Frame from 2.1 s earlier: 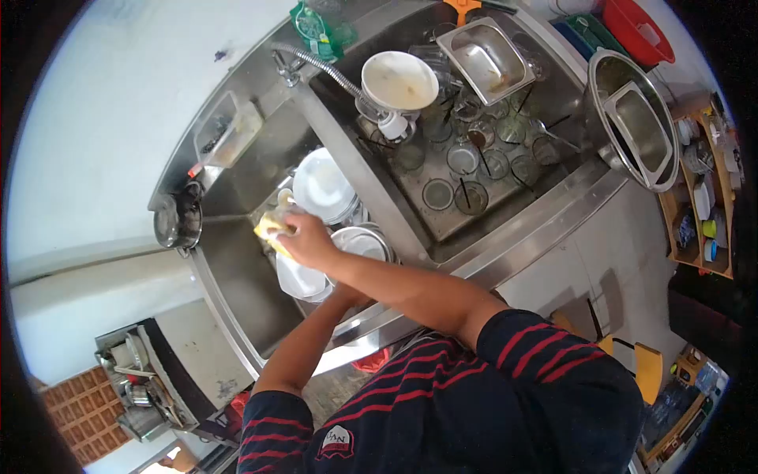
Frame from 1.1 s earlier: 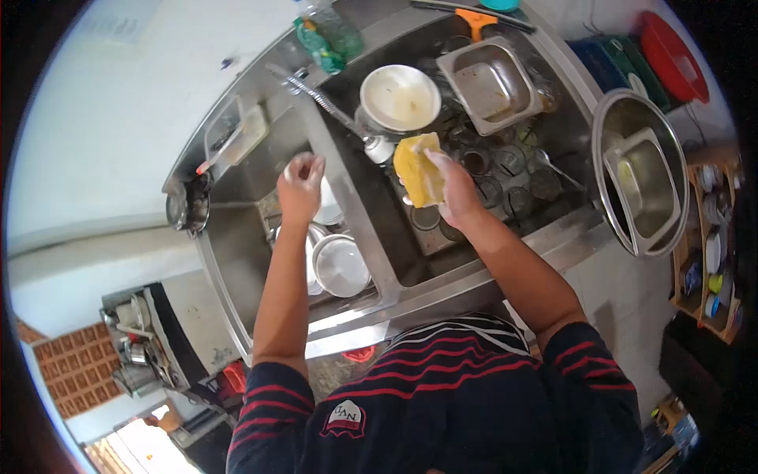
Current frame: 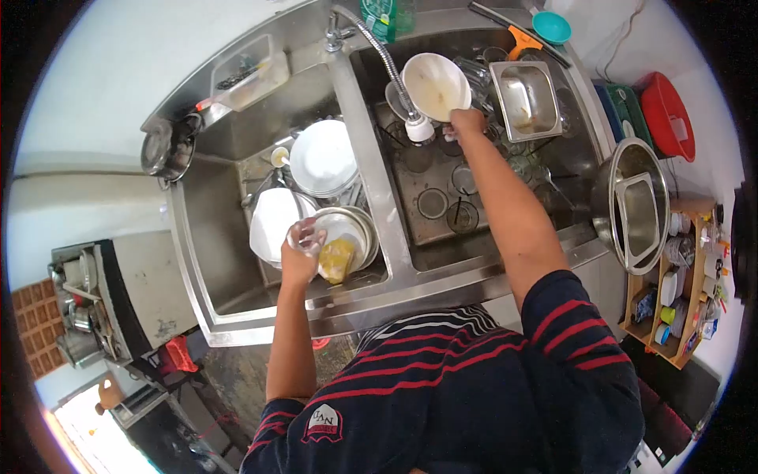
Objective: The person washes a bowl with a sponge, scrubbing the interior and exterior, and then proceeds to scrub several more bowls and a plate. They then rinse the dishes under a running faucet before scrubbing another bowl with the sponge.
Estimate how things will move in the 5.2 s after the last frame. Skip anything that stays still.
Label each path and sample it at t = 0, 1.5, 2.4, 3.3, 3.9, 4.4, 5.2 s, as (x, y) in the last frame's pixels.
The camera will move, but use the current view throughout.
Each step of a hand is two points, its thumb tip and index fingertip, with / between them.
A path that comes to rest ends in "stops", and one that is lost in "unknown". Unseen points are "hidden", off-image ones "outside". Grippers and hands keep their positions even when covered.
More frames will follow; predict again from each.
large white ceramic bowl: (436, 87) (327, 193) (297, 207) (426, 193) (447, 187) (458, 184) (452, 182)
steel wool scrubber: (245, 64) (245, 64) (230, 51) (438, 155) (448, 157) (432, 206) (429, 160)
left hand: (322, 231)/(311, 219) (316, 227)/(318, 212) (295, 230)/(294, 209) (392, 189)/(403, 182) (418, 177)/(412, 164) (443, 188)/(432, 155) (408, 174)/(412, 154)
right hand: (452, 109)/(450, 111) (372, 194)/(382, 208) (226, 49)/(230, 36) (440, 177)/(442, 171) (465, 176)/(464, 168) (432, 214)/(430, 206) (437, 187)/(441, 173)

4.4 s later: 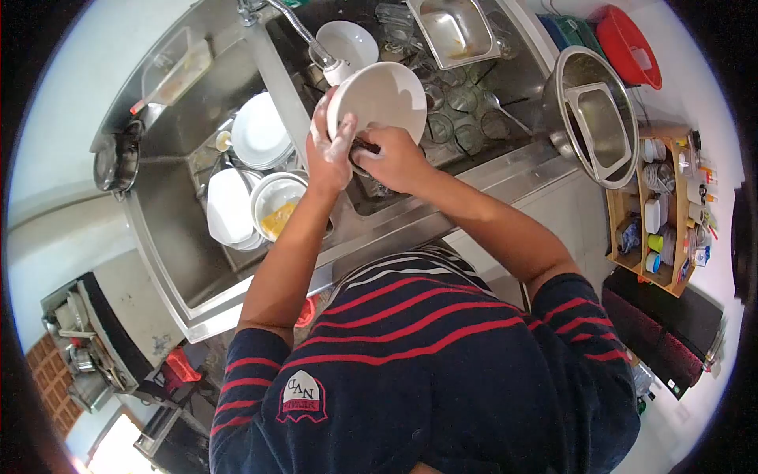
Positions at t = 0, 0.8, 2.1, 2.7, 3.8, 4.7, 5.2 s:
large white ceramic bowl: (377, 113) (383, 118) (391, 120) (352, 110) (393, 129) (366, 111) (380, 117)
steel wool scrubber: (365, 147) (358, 103) (373, 92) (438, 96) (164, 65) stops
left hand: (360, 119)/(341, 88) (330, 118)/(335, 99) (371, 128)/(354, 89) (337, 131)/(310, 100) (376, 139)/(373, 135) (352, 127)/(360, 126) (361, 126)/(368, 122)
right hand: (358, 151)/(357, 144) (362, 123)/(364, 110) (393, 104)/(388, 86) (440, 98)/(443, 84) outside/(285, 6) (283, 26)/(277, 40) (319, 44)/(316, 44)

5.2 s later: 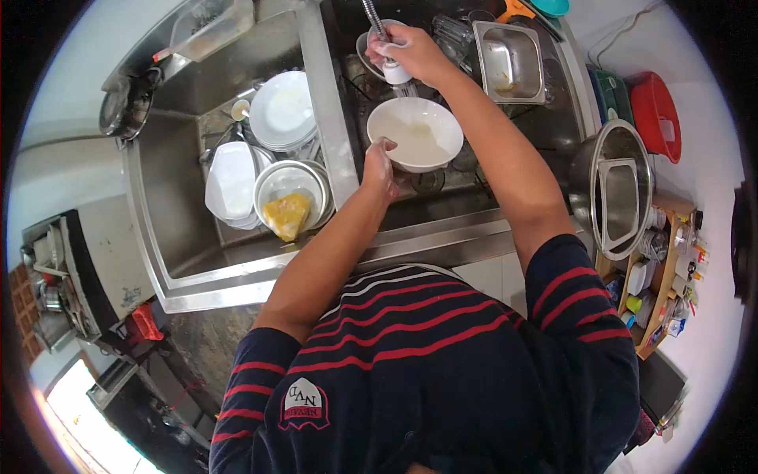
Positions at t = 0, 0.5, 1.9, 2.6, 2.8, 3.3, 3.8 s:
large white ceramic bowl: (415, 134) (411, 119) (403, 114) (402, 106) (399, 106) (409, 110) (426, 118)
flexible faucet with white spray head: (397, 70) (423, 69) (351, 92) stops
left hand: (395, 139)/(400, 135) (387, 132)/(391, 128) (381, 121)/(388, 117) (383, 115)/(389, 113) (382, 117)/(391, 113) (385, 122)/(395, 118) (401, 129)/(416, 127)
right hand: (377, 43)/(373, 41) (391, 36)/(391, 36) (367, 90)/(370, 96) (410, 28)/(409, 24) outside outside outside

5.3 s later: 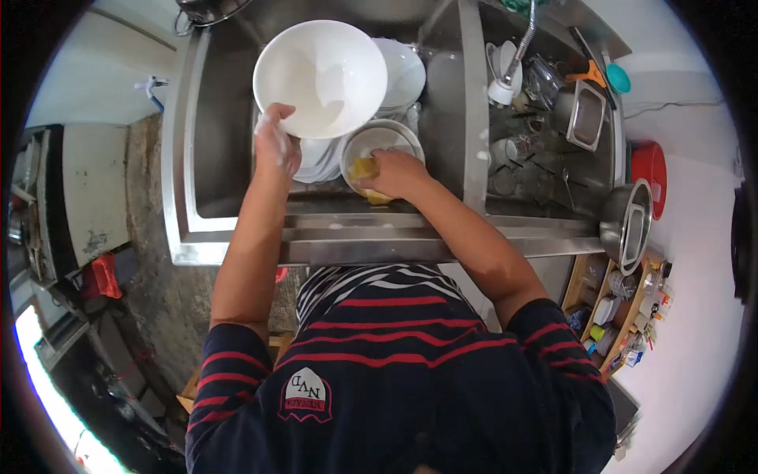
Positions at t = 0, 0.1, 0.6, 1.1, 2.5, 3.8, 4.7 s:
yellow sponge: (368, 177) (370, 180) (391, 76) (329, 116) (321, 110) (297, 128) (315, 130)
large white ceramic bowl: (320, 79) (310, 70) (319, 78) (321, 88) (352, 101) (322, 81) (324, 80)
left hand: (287, 103)/(294, 96) (277, 92)/(282, 82) (287, 87)/(292, 74) (283, 71)/(301, 72) (305, 75)/(326, 77) (274, 65)/(301, 64) (282, 80)/(296, 75)
right hand: (367, 180)/(378, 160) (370, 184)/(372, 158) (398, 86)/(404, 61) (326, 128)/(325, 108) (323, 125)/(320, 107) (304, 142)/(301, 111) (323, 132)/(316, 110)

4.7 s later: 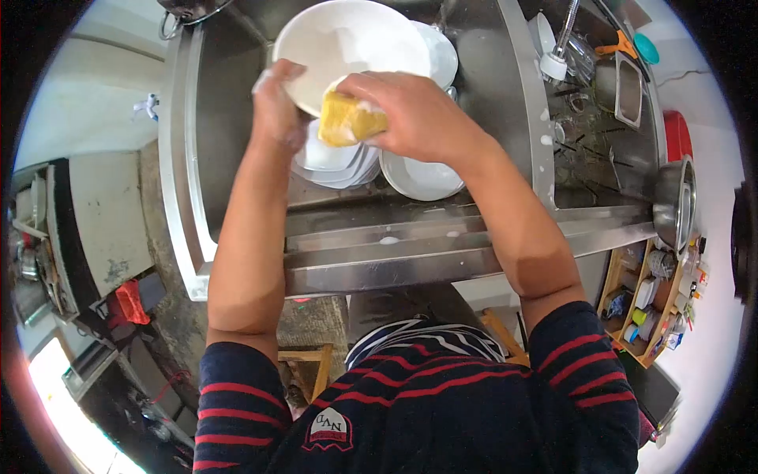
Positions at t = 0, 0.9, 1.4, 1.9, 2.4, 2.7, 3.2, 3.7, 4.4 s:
yellow sponge: (349, 118) (362, 109) (351, 95) (388, 82) (354, 111) (391, 103) (358, 84) (378, 77) (359, 92)
large white ceramic bowl: (352, 57) (352, 54) (386, 91) (390, 82) (374, 87) (370, 82) (388, 96) (392, 90) (395, 101)
left hand: (298, 59)/(314, 55) (302, 63)/(315, 56) (332, 73)/(345, 72) (339, 58)/(352, 59) (326, 66)/(334, 64) (330, 60)/(337, 59) (335, 61)/(351, 64) (348, 62)/(360, 63) (345, 63)/(358, 66)
right hand: (362, 120)/(350, 90) (367, 114)/(359, 86) (373, 102)/(357, 83) (408, 90)/(408, 70) (368, 124)/(372, 107) (408, 108)/(404, 91) (379, 85)/(363, 57) (398, 85)/(397, 59) (375, 99)/(368, 79)

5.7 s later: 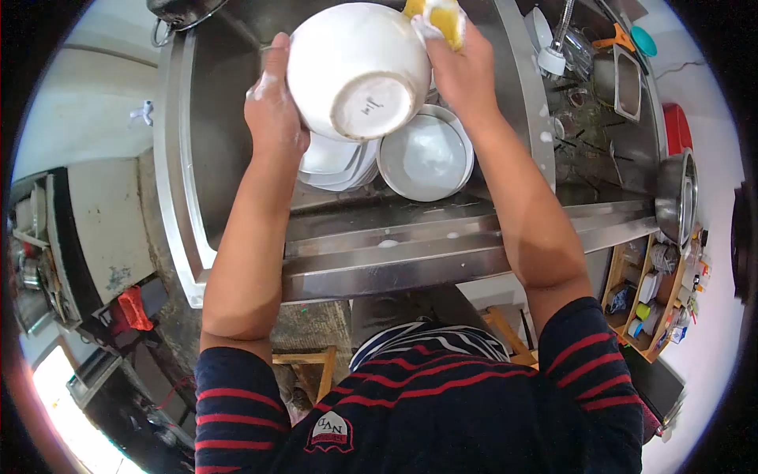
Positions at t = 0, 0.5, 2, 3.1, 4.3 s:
yellow sponge: (436, 18) (407, 39) (374, 60) (396, 46) (415, 40)
large white ceramic bowl: (358, 71) (363, 84) (352, 94) (349, 72) (358, 73)
left hand: (277, 36)/(302, 42) (308, 45)/(312, 84) (288, 42)/(314, 88) (309, 43)/(319, 53) (304, 37)/(319, 77)
right hand: (428, 26)/(427, 5) (392, 47)/(399, 17) (355, 83)/(374, 29) (387, 69)/(386, 23) (409, 43)/(404, 12)

